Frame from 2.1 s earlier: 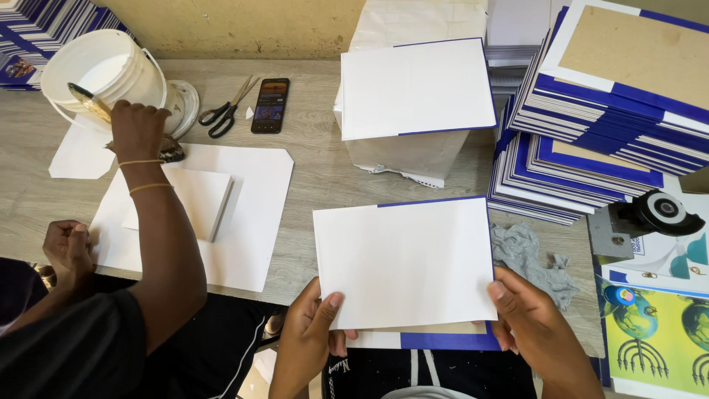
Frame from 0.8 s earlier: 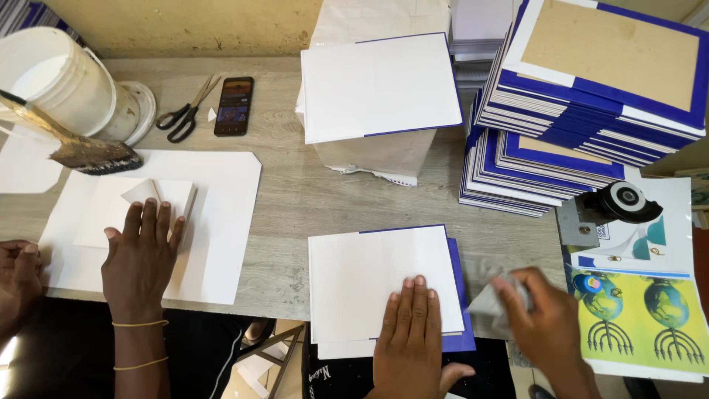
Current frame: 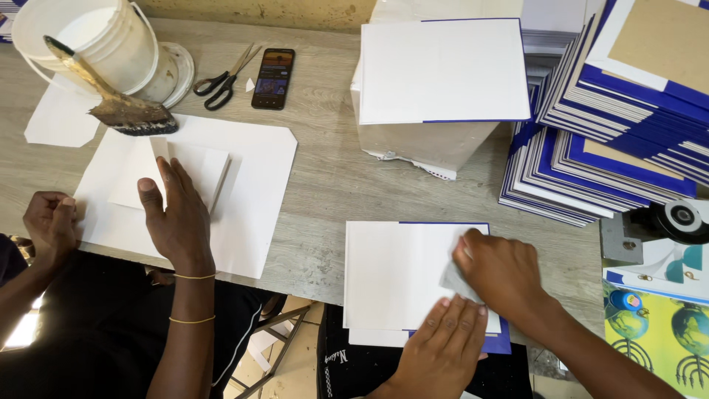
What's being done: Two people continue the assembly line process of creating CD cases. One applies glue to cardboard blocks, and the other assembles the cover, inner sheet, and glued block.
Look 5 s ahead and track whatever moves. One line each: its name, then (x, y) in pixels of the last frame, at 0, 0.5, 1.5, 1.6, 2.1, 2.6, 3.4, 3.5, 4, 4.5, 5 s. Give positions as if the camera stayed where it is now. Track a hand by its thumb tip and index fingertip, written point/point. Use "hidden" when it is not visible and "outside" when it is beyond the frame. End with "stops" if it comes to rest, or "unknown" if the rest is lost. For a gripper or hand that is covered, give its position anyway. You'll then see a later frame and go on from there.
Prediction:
blue and white printed cover with white lining: (419, 276) (418, 281) (415, 282) (416, 279) (415, 279) (415, 279) (415, 279) (415, 279) (414, 280) (418, 280) (466, 72)
crumpled grey cloth: (460, 275) (355, 247) (380, 248) (408, 245) (389, 253) (459, 288) (449, 289) (454, 280) (515, 276) (520, 260) (520, 260)
left hand: (490, 350)/(484, 317) (468, 342)/(483, 319) (483, 342)/(496, 318) (478, 342)/(494, 311) (443, 326)/(451, 312) (374, 269)/(402, 256) (278, 247)/(315, 220) (281, 247)/(311, 217) (323, 239)/(316, 220) (345, 228)/(357, 211) (345, 106)/(335, 47)
right hand: (468, 253)/(480, 270) (359, 231)/(370, 243) (386, 217)/(400, 230) (421, 216)/(436, 229) (392, 222)/(408, 229) (464, 275)/(479, 293) (436, 345)/(430, 310) (447, 334)/(443, 294) (527, 252)/(549, 257) (486, 250)/(490, 231) (565, 99)/(590, 73)

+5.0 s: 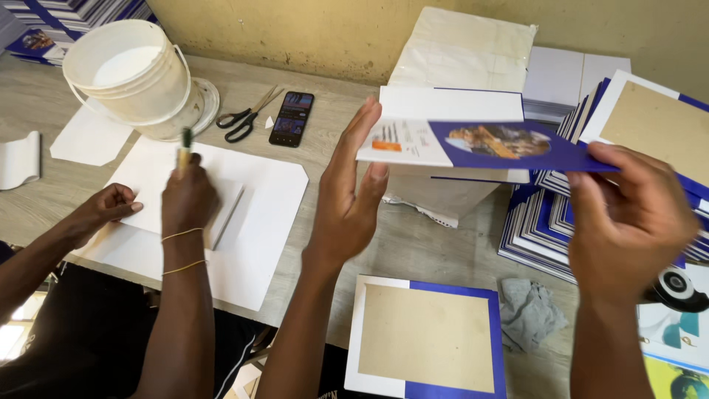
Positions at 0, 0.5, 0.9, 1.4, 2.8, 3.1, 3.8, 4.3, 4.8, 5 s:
blue and white printed cover with white lining: (485, 144) (452, 138) (440, 280) (432, 333) (387, 353) (378, 352) (397, 365) (377, 341) (430, 342) (457, 350)
blue and white printed cover with white lining: (452, 105) (379, 121) (442, 275) (438, 357) (389, 339) (387, 331) (434, 328) (446, 313) (439, 341) (466, 348)
left hand: (382, 172)/(373, 117) (385, 149)/(367, 149) (353, 297)/(363, 272) (356, 342)/(363, 304) (217, 235)/(220, 243) (189, 284)/(195, 286) (330, 337)/(334, 309) (313, 325)/(315, 292) (357, 343)/(366, 321) (382, 350)/(389, 318)
right hand: (574, 177)/(597, 157) (527, 183)/(537, 169) (510, 320)/(506, 293) (506, 361)/(486, 317) outside/(475, 370) outside/(458, 373) (471, 361)/(473, 385) outside (504, 362)/(480, 348) (513, 363)/(495, 326)

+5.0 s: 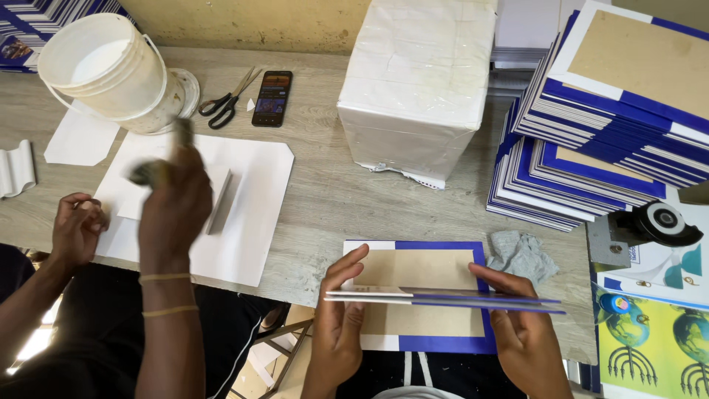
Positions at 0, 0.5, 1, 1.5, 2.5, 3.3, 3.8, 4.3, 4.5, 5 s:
blue and white printed cover with white lining: (441, 301) (456, 324) (456, 325) (452, 307) (437, 41) hidden hidden hidden hidden hidden
blue and white printed cover with white lining: (441, 294) (453, 292) (453, 310) (450, 297) (437, 36) (418, 64) stops
white glued paper sheet: hidden (162, 182) (162, 182) (162, 182) (162, 182) (162, 182) (162, 182) (303, 196) (284, 200) outside
left hand: (359, 303)/(365, 273) (356, 336)/(351, 252) (361, 319)/(384, 297) (357, 308)/(384, 299) (358, 58)/(359, 65) (324, 186)/(325, 177) (330, 271)/(339, 265) (294, 164)/(297, 167) (278, 188)/(282, 187) (394, 359)/(394, 362)
right hand: (495, 308)/(477, 275) (514, 326)/(547, 262) (524, 327)/(515, 309) (498, 309)/(482, 296) (495, 102)/(502, 101) (507, 200)/(496, 193) (508, 258)/(498, 257) (509, 260)/(498, 258) (518, 263)/(518, 251) (415, 377)/(429, 367)

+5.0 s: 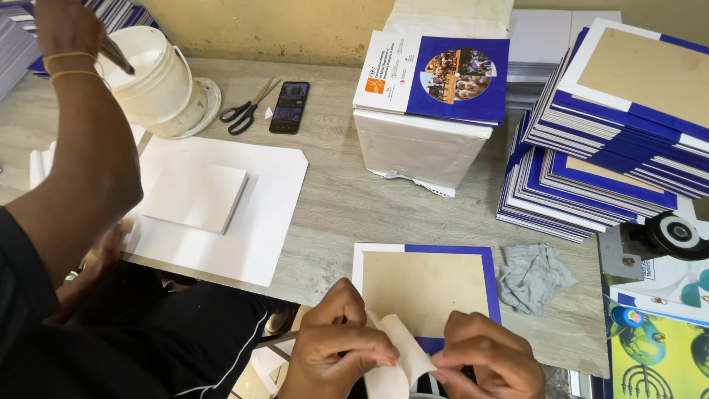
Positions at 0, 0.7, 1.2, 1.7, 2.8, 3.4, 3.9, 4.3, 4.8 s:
blue and white edged cardboard cover: (424, 296) (424, 296) (424, 296) (424, 296) (421, 339) (444, 351) (451, 357) (435, 359) (427, 357)
white glued paper sheet: (397, 355) (409, 312) (427, 277) (432, 252) (471, 270) (435, 305) (448, 320) (477, 303) (517, 305)
left hand: (401, 354)/(401, 357) (370, 356)/(375, 354) (356, 261)/(359, 269) (372, 276)/(348, 251) (335, 302)/(342, 306) (349, 318)/(357, 307) (349, 322)/(364, 317) (336, 326)/(347, 312) (329, 324)/(336, 310)
right hand: (422, 373)/(435, 363) (466, 376)/(466, 360) (487, 269)/(495, 278) (485, 287)/(494, 267) (517, 302)/(513, 318) (538, 307)/(535, 321) (548, 318)/(546, 333) (542, 321)/(539, 338) (541, 320)/(527, 339)

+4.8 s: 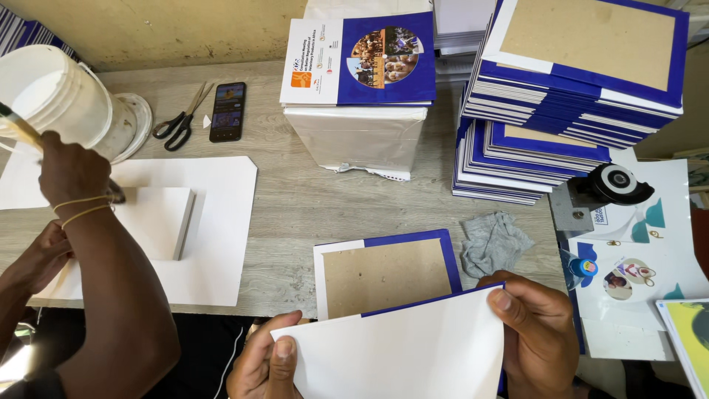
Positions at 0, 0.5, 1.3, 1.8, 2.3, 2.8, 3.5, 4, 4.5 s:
blue and white edged cardboard cover: (393, 357) (420, 346) (375, 288) (383, 265) (393, 270) (406, 275) (414, 280) (401, 277) (404, 272)
crumpled grey cloth: (494, 244) (494, 244) (494, 244) (494, 244) (494, 244) (495, 221) (393, 212) (321, 206) (326, 315)
white glued paper sheet: (393, 359) (417, 350) (373, 289) (381, 266) (391, 271) (403, 274) (409, 279) (394, 277) (400, 272)
left hand: (289, 343)/(297, 325) (311, 337)/(321, 320) (302, 313)/(314, 316) (318, 318)/(333, 302) (334, 310)/(339, 291) (466, 357)/(422, 279) (468, 356)/(431, 290) (447, 346)/(419, 281) (428, 359)/(433, 336)
right hand: (497, 298)/(487, 319) (503, 284)/(500, 312) (452, 296)/(459, 258) (461, 290)/(443, 279) (507, 252)/(507, 226) (509, 206)/(529, 187) (316, 281)/(331, 280) (319, 195)/(341, 204) (328, 312)/(337, 320)

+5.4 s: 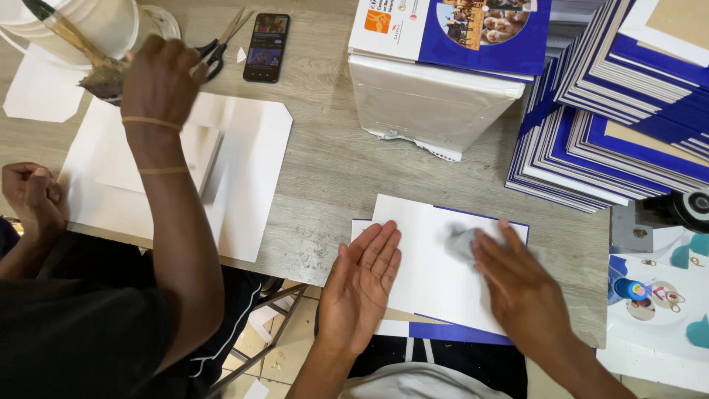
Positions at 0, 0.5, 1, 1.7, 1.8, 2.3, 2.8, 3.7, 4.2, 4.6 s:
crumpled grey cloth: (463, 244) (488, 227) (498, 307) (515, 363) (563, 307) (371, 206) (379, 196) (522, 247) (501, 223) (552, 265)
left hand: (343, 252)/(381, 231) (363, 262)/(385, 237) (481, 359)/(473, 278) (478, 349)/(465, 281) (469, 340)/(462, 295) (467, 351)/(466, 304) (467, 349)/(465, 299) (352, 259)/(387, 241) (366, 268)/(389, 242) (375, 265)/(389, 229)
right hand: (485, 280)/(475, 253) (510, 260)/(498, 237) (506, 338)/(504, 319) (531, 398)/(526, 372) (571, 338)/(579, 319) (397, 215)/(393, 226) (399, 206)/(390, 208) (522, 256)/(520, 254) (485, 250)/(479, 232) (553, 247)/(561, 231)

